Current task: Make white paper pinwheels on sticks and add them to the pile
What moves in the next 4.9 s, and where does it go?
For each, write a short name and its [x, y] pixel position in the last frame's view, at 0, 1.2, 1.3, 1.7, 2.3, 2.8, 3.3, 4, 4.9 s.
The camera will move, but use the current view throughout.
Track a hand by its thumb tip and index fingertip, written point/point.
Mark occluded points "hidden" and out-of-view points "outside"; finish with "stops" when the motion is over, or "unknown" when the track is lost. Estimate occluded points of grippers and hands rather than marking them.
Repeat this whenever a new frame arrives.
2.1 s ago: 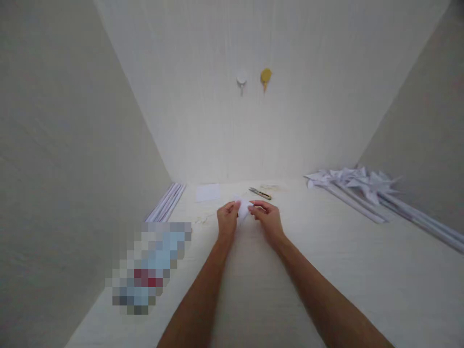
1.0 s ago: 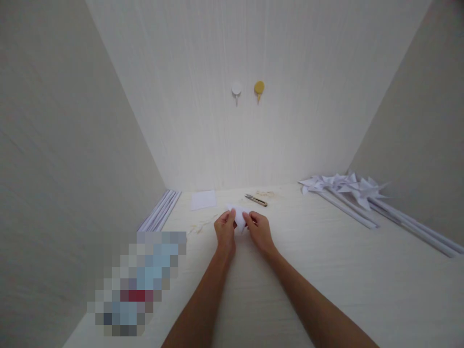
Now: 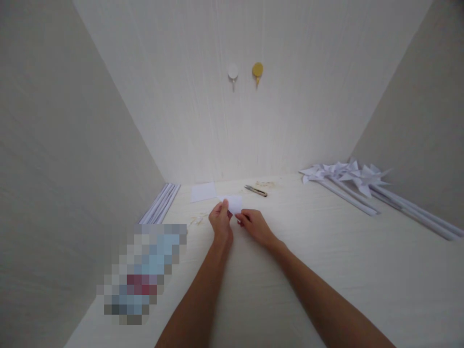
small metal thread snips: [256, 190] [250, 194] [253, 192] [248, 211] stops
left hand: [229, 200]/[228, 207] [236, 198]/[237, 203] [234, 199]/[235, 203] [235, 201]/[233, 205] [239, 203]/[238, 205] stops
right hand: [236, 216]/[240, 228] [253, 193]/[250, 195] [258, 195]/[252, 193] [249, 199]/[240, 209] [244, 204]/[243, 216] stops

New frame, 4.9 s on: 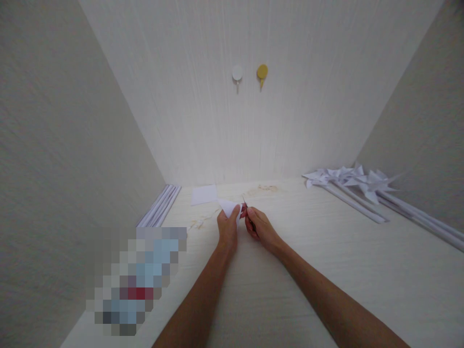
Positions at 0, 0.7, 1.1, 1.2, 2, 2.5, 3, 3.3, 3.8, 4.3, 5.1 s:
creased white paper square: [230, 208] [234, 209] [235, 210] [235, 209] [237, 209] [244, 212] [244, 208] [239, 212] [240, 212] [242, 211] [247, 209]
small metal thread snips: [249, 217] [265, 203] [264, 209] [265, 209] [264, 209] hidden hidden hidden hidden [270, 216] [270, 216]
left hand: [240, 205]/[240, 205] [240, 208]/[239, 200] [242, 209]/[243, 202] [241, 210]/[243, 203] [244, 210]/[244, 199] [260, 219]/[257, 206] [251, 213]/[249, 201] [236, 202]/[243, 201] [237, 202]/[243, 205] [239, 208]/[246, 207] [247, 208]/[251, 211]
right hand: [247, 206]/[242, 217] [264, 206]/[261, 202] [266, 212]/[262, 211] [267, 212]/[263, 211] [265, 209]/[260, 205] [246, 213]/[246, 206] [261, 204]/[254, 208] [249, 213]/[253, 212] [249, 215]/[247, 214] [240, 223]/[246, 218] [245, 221]/[248, 218]

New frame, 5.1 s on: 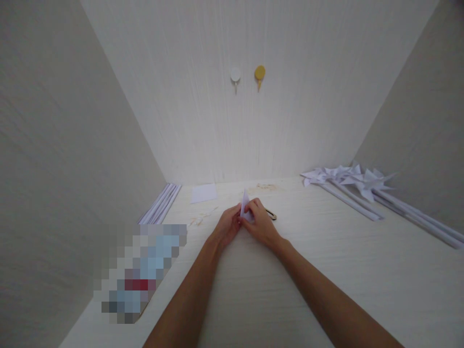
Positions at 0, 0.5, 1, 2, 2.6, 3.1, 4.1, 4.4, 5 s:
creased white paper square: [245, 206] [245, 207] [243, 207] [248, 205] [243, 204] [239, 201] [246, 198] [252, 197] [245, 196]
left hand: [244, 205]/[249, 208] [249, 209]/[254, 205] [242, 207]/[246, 208] [237, 202]/[234, 198] [229, 198]/[232, 199] [217, 197]/[223, 197] [247, 206]/[247, 203] [254, 213]/[253, 214] [228, 197]/[228, 204]
right hand: [242, 218]/[245, 215] [249, 217]/[247, 214] [252, 210]/[252, 211] [262, 198]/[267, 196] [258, 199]/[263, 200] [259, 198]/[261, 198] [257, 197]/[258, 201] [264, 195]/[268, 201] [249, 207]/[248, 203]

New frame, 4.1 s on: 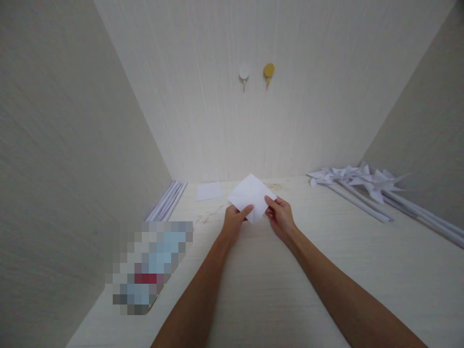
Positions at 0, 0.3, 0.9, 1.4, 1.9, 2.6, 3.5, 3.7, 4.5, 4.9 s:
creased white paper square: [252, 197] [259, 196] [251, 195] [251, 204] [268, 207] [262, 220] [242, 193] [239, 191] [228, 188] [223, 187]
small metal thread snips: [272, 210] [272, 210] [272, 210] [272, 210] [272, 210] [272, 210] [272, 210] [266, 206] [267, 199] [252, 204]
left hand: [253, 205]/[253, 202] [260, 212]/[259, 212] [235, 196]/[234, 202] [231, 199]/[232, 200] [255, 216]/[252, 213] [256, 219]/[257, 216] [237, 196]/[236, 202] [236, 195]/[236, 199] stops
right hand: [264, 197]/[265, 200] [271, 194]/[275, 200] [255, 206]/[254, 202] [266, 198]/[270, 202] [285, 193]/[276, 196] [270, 202]/[269, 206] [267, 198]/[274, 200] [263, 207]/[266, 206] [270, 202]/[270, 206] [252, 200]/[250, 205]

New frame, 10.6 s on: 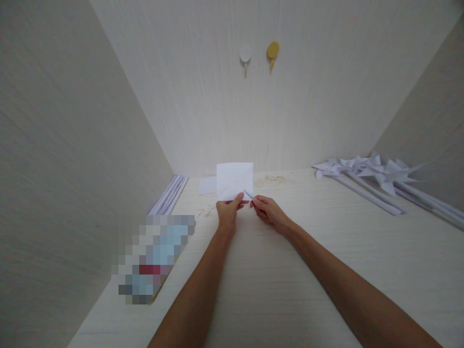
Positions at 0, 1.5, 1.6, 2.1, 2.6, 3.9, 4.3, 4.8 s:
left hand: [244, 192]/[242, 194] [249, 196]/[248, 196] [250, 196]/[248, 195] [241, 191]/[236, 196] [236, 190]/[230, 195] [237, 191]/[232, 196] [223, 191]/[221, 192] [231, 189]/[226, 198]

